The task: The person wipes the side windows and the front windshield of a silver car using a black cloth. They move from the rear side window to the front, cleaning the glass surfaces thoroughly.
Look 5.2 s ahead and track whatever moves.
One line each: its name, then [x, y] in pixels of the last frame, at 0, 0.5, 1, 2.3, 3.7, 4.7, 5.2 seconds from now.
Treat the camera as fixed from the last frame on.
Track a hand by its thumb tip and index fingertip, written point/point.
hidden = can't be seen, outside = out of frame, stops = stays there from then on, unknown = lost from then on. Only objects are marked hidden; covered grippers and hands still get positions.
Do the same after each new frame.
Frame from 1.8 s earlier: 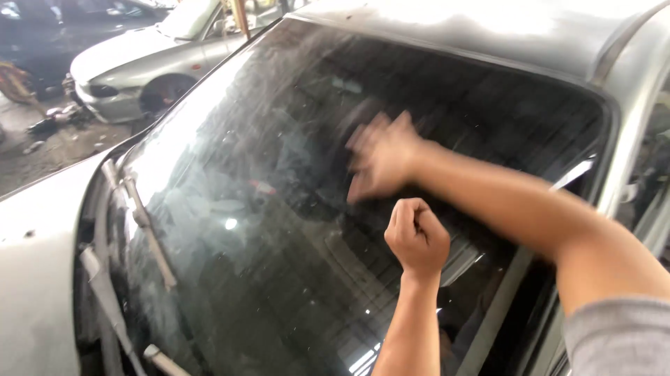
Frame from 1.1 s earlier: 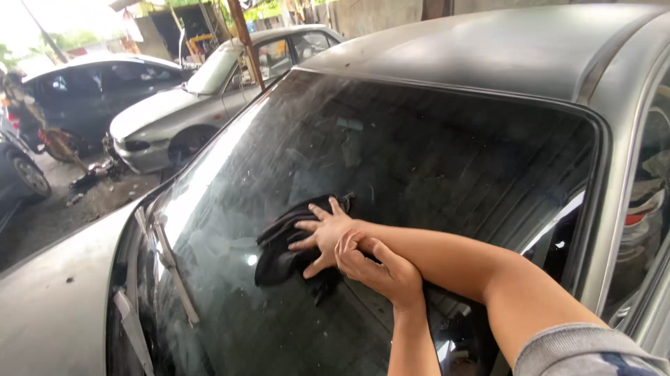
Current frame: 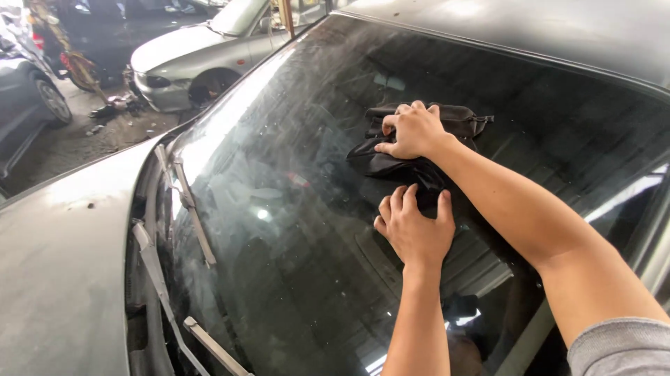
black cloth: [417, 148] [409, 175] [420, 183] [413, 201] [349, 160] [349, 143] [360, 127]
left hand: [443, 195]/[416, 188] [411, 198]/[410, 197] [363, 217]/[360, 218] [433, 278]/[441, 257] [322, 220]/[335, 235] [310, 227]/[322, 245] [314, 226]/[324, 242]
right hand: [378, 149]/[389, 136] [394, 156]/[390, 152] [371, 185]/[379, 161] [369, 223]/[357, 191] [321, 169]/[315, 163] [304, 149]/[300, 135] [311, 137]/[315, 125]

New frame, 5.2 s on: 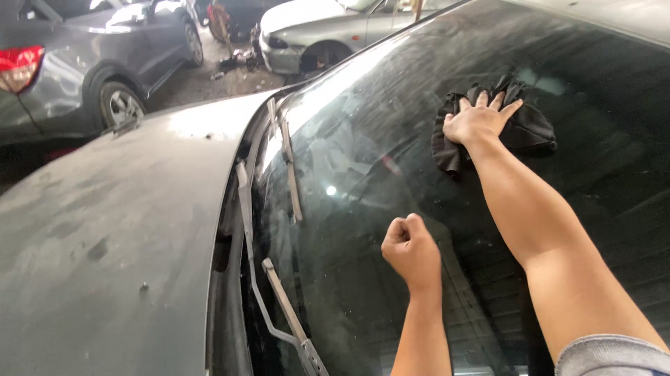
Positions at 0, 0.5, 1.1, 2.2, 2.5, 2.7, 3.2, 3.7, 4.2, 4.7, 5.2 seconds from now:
black cloth: [490, 127] [445, 140] [420, 154] [439, 151] [365, 202] [437, 161] [361, 216] [423, 171] [439, 169] [427, 184] [414, 192]
left hand: [412, 220]/[420, 241] [418, 221]/[424, 240] [402, 217]/[410, 229] [402, 220]/[411, 233] [402, 218]/[411, 231] [403, 219]/[413, 233] [394, 221]/[402, 233] [405, 214]/[414, 230] [403, 216]/[412, 236] [415, 217]/[421, 235] [417, 219]/[425, 235]
right hand: [429, 126]/[435, 114] [394, 139]/[398, 126] [378, 148]/[372, 147] [383, 143]/[391, 144] [327, 222]/[333, 217] [388, 146]/[400, 137] [326, 226]/[316, 217] [374, 177]/[382, 170] [384, 169]/[396, 140] [366, 190]/[383, 151] [416, 155]/[420, 146]

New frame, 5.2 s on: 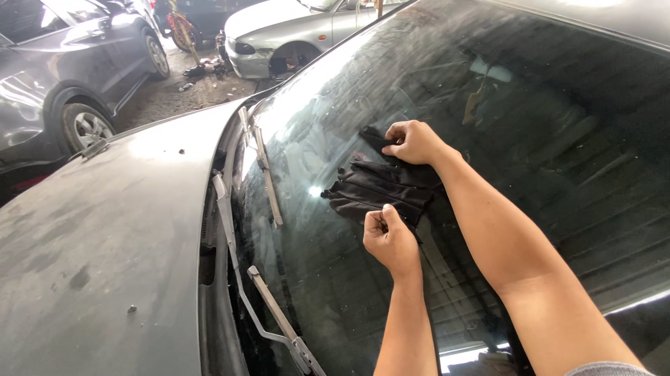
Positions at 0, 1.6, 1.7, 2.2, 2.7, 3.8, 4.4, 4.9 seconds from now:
black cloth: [385, 186] [344, 236] [382, 177] [338, 218] [402, 130] [343, 178] [462, 124] [406, 168]
left hand: [389, 210]/[397, 225] [359, 216]/[346, 208] [373, 214]/[375, 211] [351, 218]/[356, 212] [364, 213]/[372, 207] [345, 220]/[364, 218] [350, 219]/[377, 234] [322, 227]/[345, 244]
right hand: [385, 151]/[388, 142] [359, 208]/[364, 203] [358, 167]/[375, 160] [299, 225]/[304, 194] [373, 125]/[378, 122] [307, 172]/[312, 161] [421, 108]/[438, 91] [373, 161]/[379, 142]

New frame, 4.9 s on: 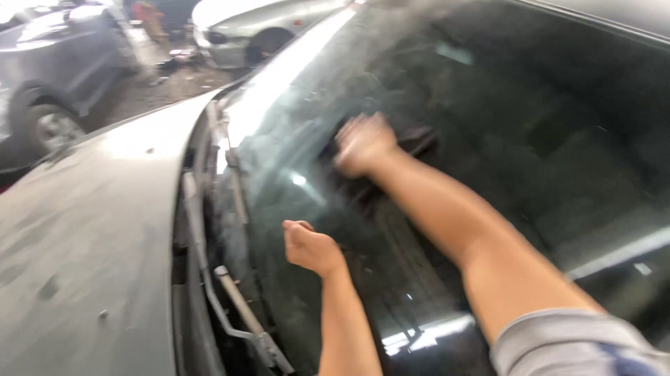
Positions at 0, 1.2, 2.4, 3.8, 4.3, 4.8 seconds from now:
black cloth: [375, 159] [598, 238] [586, 206] outside [530, 290] [574, 212]
left hand: [288, 224]/[312, 239] [364, 198]/[366, 218] [439, 221]/[416, 193] [408, 208]/[399, 192] [396, 207]/[392, 194] [401, 212]/[394, 196]
right hand: [340, 154]/[347, 133] [542, 195]/[556, 171] [600, 133]/[661, 91] [645, 119]/outside [511, 260]/[502, 227] [564, 184]/[575, 158]

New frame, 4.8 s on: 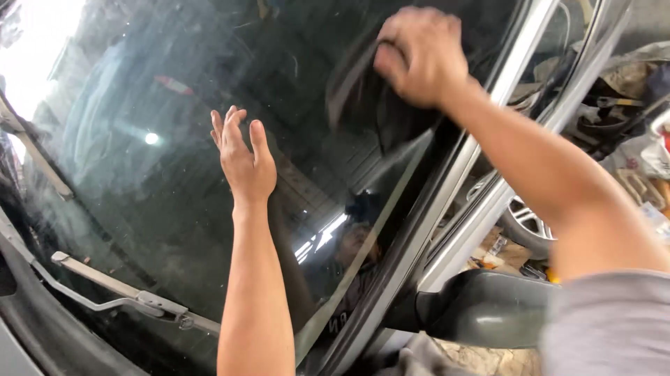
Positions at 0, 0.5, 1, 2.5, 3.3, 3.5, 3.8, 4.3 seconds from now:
black cloth: [389, 94] [416, 66] [326, 216] [310, 261] [245, 120] [295, 179] [270, 125] [312, 170]
left hand: [254, 129]/[246, 117] [255, 130]/[251, 119] [241, 126]/[245, 119] [368, 228]/[325, 203] [299, 88]/[272, 70] [374, 183]/[345, 143] [314, 98]/[308, 81] [354, 154]/[359, 138]
right hand: [377, 70]/[382, 46] [401, 37]/[412, 21] [291, 223]/[294, 170] outside/[444, 17] [383, 81]/[375, 58] [382, 66]/[377, 43] [390, 64]/[387, 46] [406, 29]/[404, 21]

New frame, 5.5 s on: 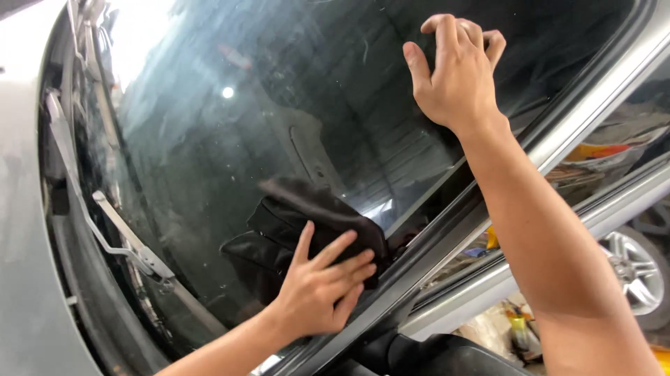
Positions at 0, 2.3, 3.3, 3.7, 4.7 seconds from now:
black cloth: [304, 240] [276, 284] [248, 155] [272, 201] [254, 179]
left hand: [360, 276]/[377, 262] [319, 315]/[329, 279] [276, 140]/[277, 124] [306, 187]/[311, 172] [292, 153]/[292, 131]
right hand: [412, 46]/[428, 32] [400, 51]/[423, 39] [299, 56]/[304, 25] [295, 51]/[308, 24] [294, 57]/[308, 26]

